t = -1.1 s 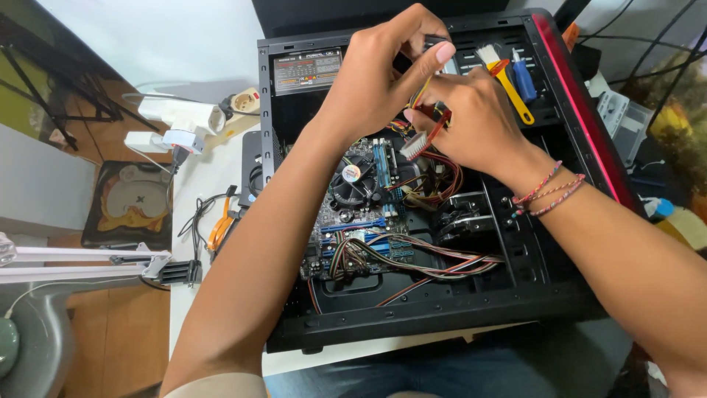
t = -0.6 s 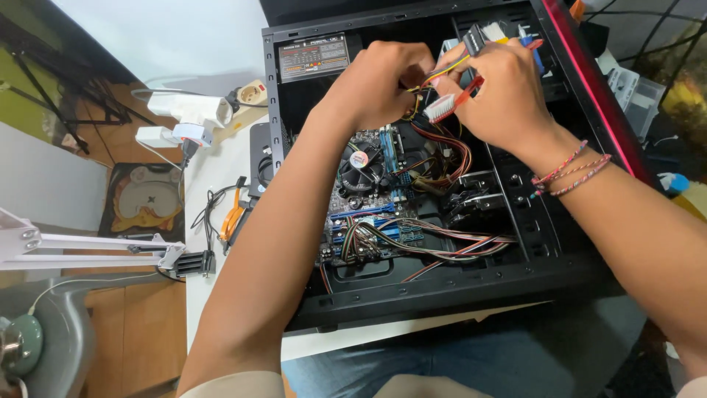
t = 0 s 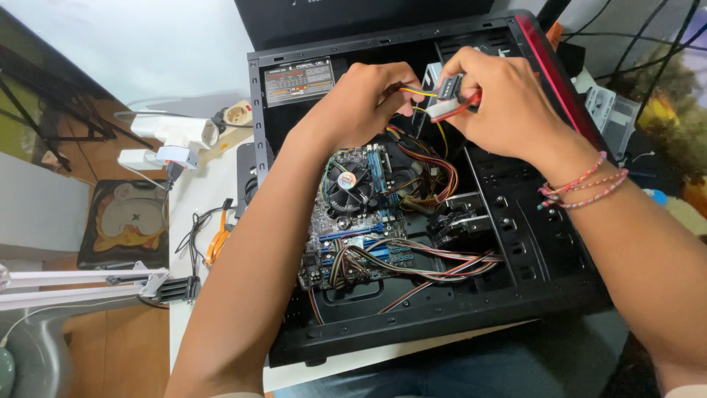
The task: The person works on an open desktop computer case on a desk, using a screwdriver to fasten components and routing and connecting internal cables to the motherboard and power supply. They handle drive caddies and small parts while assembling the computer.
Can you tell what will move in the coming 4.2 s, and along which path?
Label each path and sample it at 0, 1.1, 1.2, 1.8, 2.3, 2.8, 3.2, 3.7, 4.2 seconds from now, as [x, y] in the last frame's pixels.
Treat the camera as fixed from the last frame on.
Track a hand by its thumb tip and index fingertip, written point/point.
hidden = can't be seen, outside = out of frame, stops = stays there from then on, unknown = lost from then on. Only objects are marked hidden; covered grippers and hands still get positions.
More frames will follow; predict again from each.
power cable bundle with white and black connectors: [443, 107] [442, 56] [442, 57] [441, 67] [439, 68] [439, 71] [428, 79] [426, 81] [435, 90]
left hand: [407, 97]/[411, 94] [429, 71]/[431, 62] [428, 75]/[428, 63] [432, 81]/[426, 76] [430, 85]/[417, 83] [430, 87]/[414, 88] [425, 96]/[415, 88] stops
right hand: [441, 110]/[452, 85] [453, 58]/[477, 70] [451, 60]/[478, 70] [448, 73]/[485, 77] [450, 70]/[485, 77] [449, 74]/[476, 76] [441, 78]/[469, 83] [438, 90]/[467, 88] [442, 100]/[467, 93]

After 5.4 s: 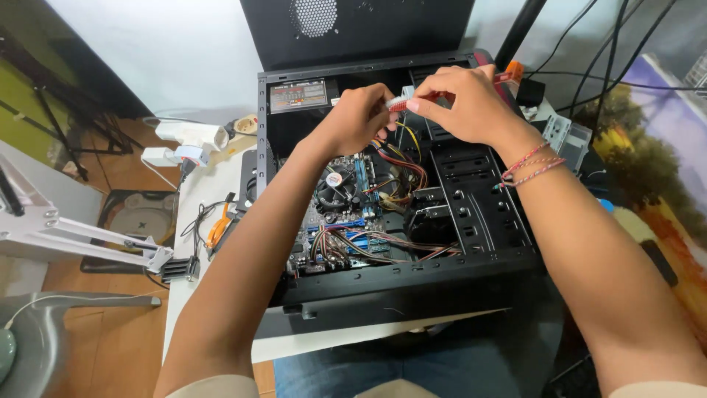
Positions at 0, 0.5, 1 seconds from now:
power cable bundle with white and black connectors: [398, 104] [404, 122] [403, 130]
left hand: [393, 114]/[390, 111] [390, 130]/[389, 125] [390, 130]/[390, 124]
right hand: [411, 108]/[420, 108] [418, 126]/[426, 119] [418, 133]/[424, 126]

